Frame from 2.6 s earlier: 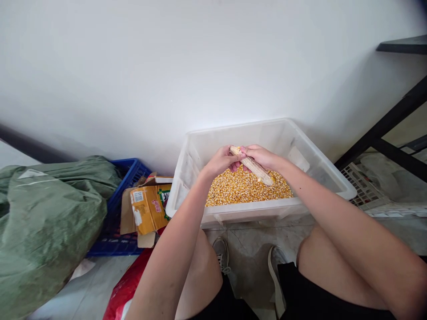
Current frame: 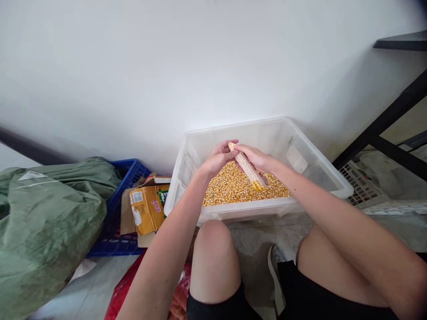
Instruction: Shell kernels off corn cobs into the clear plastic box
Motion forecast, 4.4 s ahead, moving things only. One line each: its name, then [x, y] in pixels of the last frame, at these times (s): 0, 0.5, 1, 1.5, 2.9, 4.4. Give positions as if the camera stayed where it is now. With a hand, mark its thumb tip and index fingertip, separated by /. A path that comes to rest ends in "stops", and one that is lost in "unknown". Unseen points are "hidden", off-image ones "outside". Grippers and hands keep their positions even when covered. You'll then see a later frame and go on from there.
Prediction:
left hand: [241, 152]/[241, 142] [242, 153]/[240, 142] [244, 151]/[240, 142] [232, 153]/[237, 145] [240, 141]/[237, 147] [240, 140]/[239, 145]
right hand: [234, 146]/[233, 155] [232, 144]/[231, 152] [238, 144]/[233, 153] [241, 140]/[234, 148] [241, 143]/[235, 150] [240, 131]/[229, 153]

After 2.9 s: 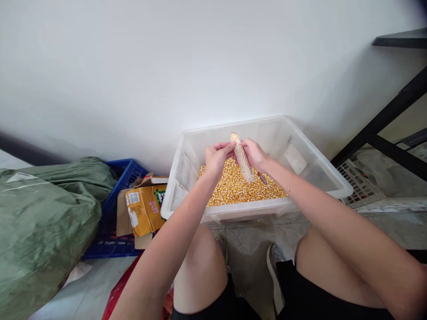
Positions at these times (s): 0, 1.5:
right hand: [239, 143]/[233, 150] [239, 130]/[227, 153]

